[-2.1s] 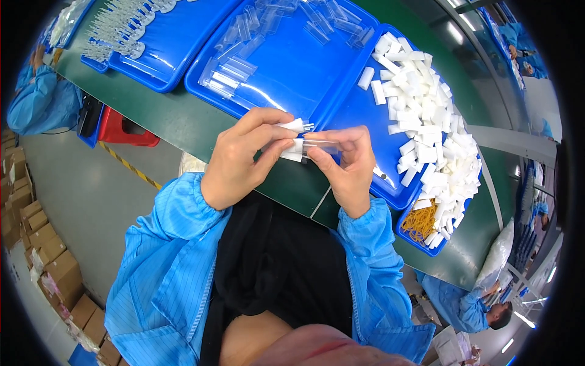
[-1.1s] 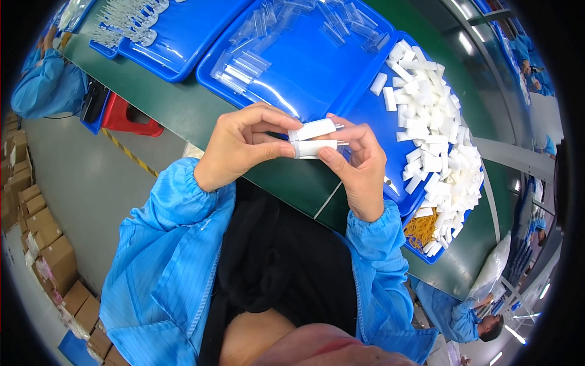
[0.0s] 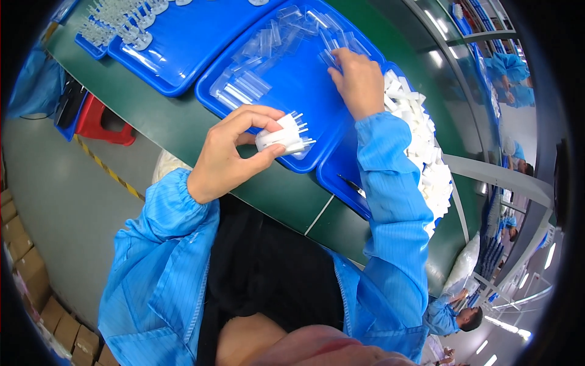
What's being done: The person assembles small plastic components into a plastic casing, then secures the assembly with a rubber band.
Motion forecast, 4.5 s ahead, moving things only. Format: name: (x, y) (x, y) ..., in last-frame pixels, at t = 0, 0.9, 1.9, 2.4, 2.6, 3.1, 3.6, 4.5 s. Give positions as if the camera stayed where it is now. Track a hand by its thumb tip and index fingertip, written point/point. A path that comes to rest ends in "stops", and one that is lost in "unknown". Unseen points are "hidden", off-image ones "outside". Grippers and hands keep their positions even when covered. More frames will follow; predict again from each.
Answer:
white wedge bundle on pronged holder: (282, 136) (284, 138) (298, 145) (301, 150) (297, 148) (296, 157) (299, 150) (309, 158)
clear plastic sleeve: (333, 59) (309, 98) (335, 153) (336, 160) (334, 159) (328, 163) (323, 159) (310, 165)
left hand: (281, 149)/(279, 129) (284, 150)/(282, 133) (295, 155)/(296, 140) (299, 156)/(303, 143) (295, 154)/(299, 140) (293, 162)/(301, 151) (294, 157)/(301, 143) (291, 167)/(294, 135)
right hand: (334, 68)/(337, 56) (322, 119)/(321, 103) (331, 143)/(338, 136) (329, 150)/(334, 149) (328, 151)/(332, 149) (321, 155)/(325, 154) (320, 157)/(323, 146) (324, 164)/(330, 151)

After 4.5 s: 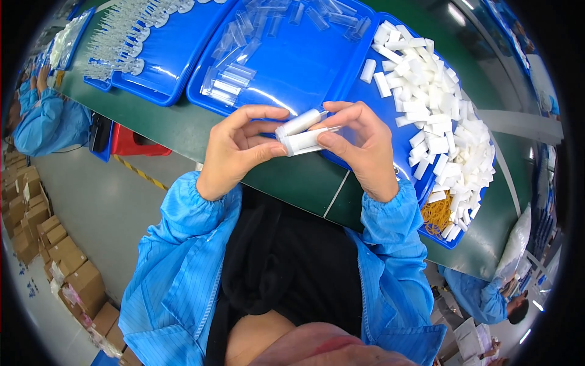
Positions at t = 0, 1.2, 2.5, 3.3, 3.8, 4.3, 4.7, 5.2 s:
white wedge bundle on pronged holder: (303, 134) (302, 138) (306, 153) (305, 165) (311, 164) (310, 159) (311, 158) (306, 147)
metal tweezers: hidden hidden hidden (369, 157) (402, 133) (367, 149) (365, 152) (379, 125)
left hand: (284, 146)/(284, 113) (312, 155)/(322, 123) (317, 171)/(310, 139) (314, 185)/(308, 162) (316, 178)/(314, 155) (315, 171)/(310, 150) (314, 168)/(304, 153) (326, 166)/(325, 157)
right hand: (319, 137)/(327, 122) (333, 131)/(330, 110) (355, 148)/(353, 134) (376, 161)/(383, 155) (393, 134)/(400, 122) (368, 143)/(375, 134) (355, 147)/(371, 137) (383, 137)/(389, 125)

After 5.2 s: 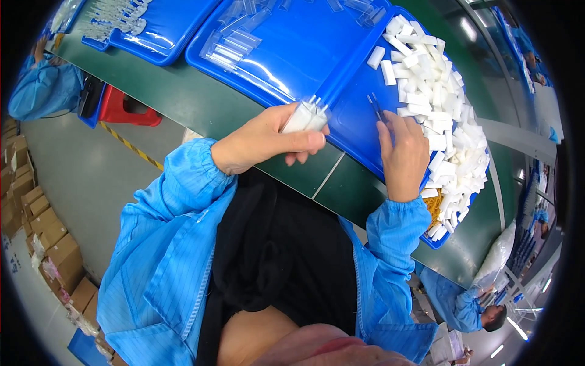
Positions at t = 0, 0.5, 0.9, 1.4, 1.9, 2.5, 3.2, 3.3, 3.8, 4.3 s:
white wedge bundle on pronged holder: (305, 120) (313, 151) (288, 121) (292, 116) (287, 108) (293, 108) (334, 121) (351, 125) (343, 149) (322, 153)
yellow rubber band: hidden hidden hidden hidden hidden (451, 213) (431, 172) (380, 135) (332, 151) (378, 117)
left hand: (324, 141)/(323, 133) (323, 143)/(340, 140) (324, 155)/(324, 139) (329, 151)/(328, 130) (327, 139)/(321, 128) (331, 138)/(327, 129) (372, 154)/(364, 138) (378, 154)/(369, 137) (354, 169)/(353, 151) (352, 175)/(376, 112)
right hand: (383, 124)/(390, 113) (309, 167)/(327, 115) (407, 180)/(426, 164) (436, 206)/(441, 204) (452, 212)/(456, 212) (455, 210)/(457, 209) (434, 167)/(436, 165) (397, 149)/(401, 147) (338, 171)/(358, 124) (408, 95)/(430, 78)

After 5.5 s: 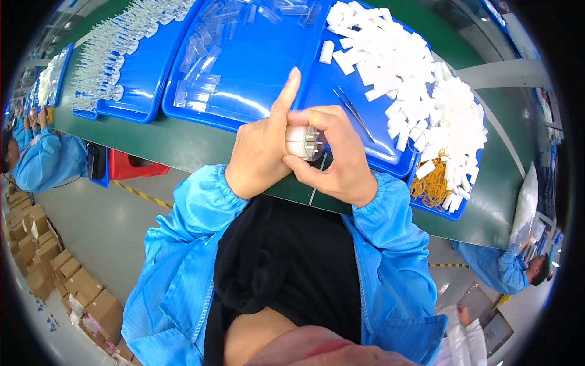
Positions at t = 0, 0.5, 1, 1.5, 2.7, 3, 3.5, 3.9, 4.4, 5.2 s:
white wedge bundle on pronged holder: (303, 143) (291, 139) (290, 136) (267, 154) outside outside outside outside hidden hidden
yellow rubber band: (305, 142) (291, 134) (289, 137) (272, 154) outside outside outside hidden hidden hidden
translucent pronged holder: hidden hidden hidden hidden hidden (130, 92) (189, 88) (288, 130) (301, 133) (275, 113)
white wedge piece: hidden hidden hidden hidden hidden (343, 57) (349, 72) (339, 89) (338, 90) (291, 118)
left hand: (304, 141)/(288, 68) (302, 163)/(295, 107) (303, 164)/(290, 102) (232, 89)/(275, 76) (128, 82)/(123, 77) (125, 87)/(122, 82) (182, 104)/(181, 89) (281, 152)/(285, 137) (290, 157)/(297, 141) (269, 135)/(270, 122)
right hand: (288, 162)/(294, 116) (293, 173)/(303, 122) (303, 168)/(305, 103) (298, 141)/(292, 123) outside (346, 63)/(347, 47) (347, 72)/(342, 55) (348, 83)/(344, 70) (354, 84)/(343, 70) (312, 103)/(302, 92)

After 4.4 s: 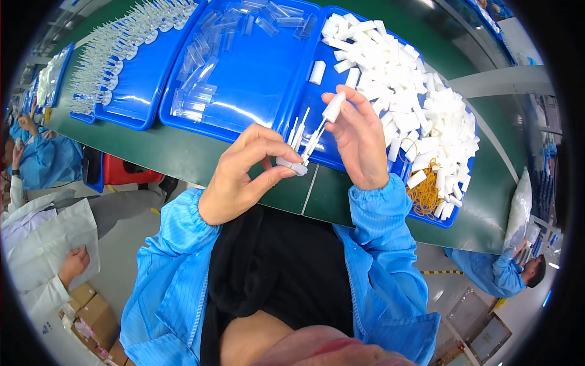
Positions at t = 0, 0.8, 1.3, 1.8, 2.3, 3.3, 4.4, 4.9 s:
translucent pronged holder: (298, 149) (274, 130) (253, 121) (277, 143) (274, 142) (265, 123) (285, 135) (286, 141)
white wedge piece: (334, 107) (288, 134) (264, 124) (292, 146) hidden hidden hidden hidden
white wedge piece: (317, 72) (317, 72) (319, 72) (311, 102) (287, 143) hidden hidden hidden
white wedge piece: hidden hidden hidden hidden hidden (364, 98) (304, 120) (295, 135)
left hand: (287, 172)/(295, 158) (267, 151)/(269, 139) (250, 149)/(255, 143) (274, 173)/(281, 163) (271, 164)/(272, 146) (258, 151)/(270, 140) (274, 170)/(291, 157) (272, 155)/(279, 140)
right hand: (349, 102)/(339, 87) (309, 120)/(299, 109) (322, 86)/(325, 72) (324, 90)/(311, 80) (298, 127)/(291, 121) (372, 106)/(362, 87) (319, 106)/(307, 98) (304, 129)/(298, 117)

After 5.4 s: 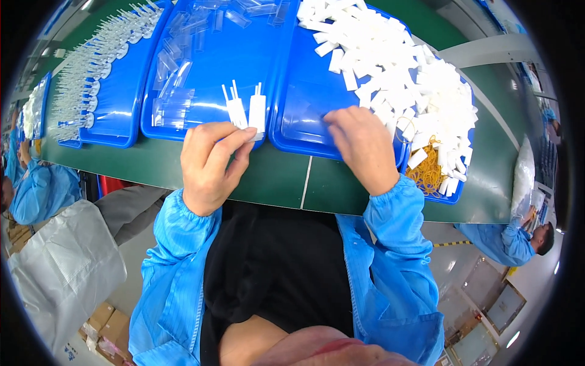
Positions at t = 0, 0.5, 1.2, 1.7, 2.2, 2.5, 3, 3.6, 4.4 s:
translucent pronged holder: (246, 113) (257, 120) (273, 136) (270, 133) (276, 133) (263, 124) (271, 133) (273, 138) (265, 135)
white wedge piece: hidden (380, 80) (300, 108) (285, 135) (289, 140) hidden hidden hidden hidden
white wedge piece: hidden (361, 97) (361, 97) (361, 97) (361, 97) (358, 96) (322, 79) (294, 121) (274, 146)
left hand: (244, 142)/(250, 130) (252, 157)/(266, 139) (265, 173)/(283, 157) (264, 169)/(276, 152) (266, 157)/(269, 146) (250, 156)/(262, 141) (257, 173)/(277, 155) (263, 176)/(283, 159) (258, 162)/(262, 146)
right hand: (337, 128)/(335, 116) (376, 89)/(375, 68) (305, 96)/(296, 85) (288, 124)/(286, 112) (295, 130)/(291, 115) (369, 104)/(362, 90) (322, 77)/(323, 62) (292, 96)/(300, 95) (282, 126)/(287, 119)

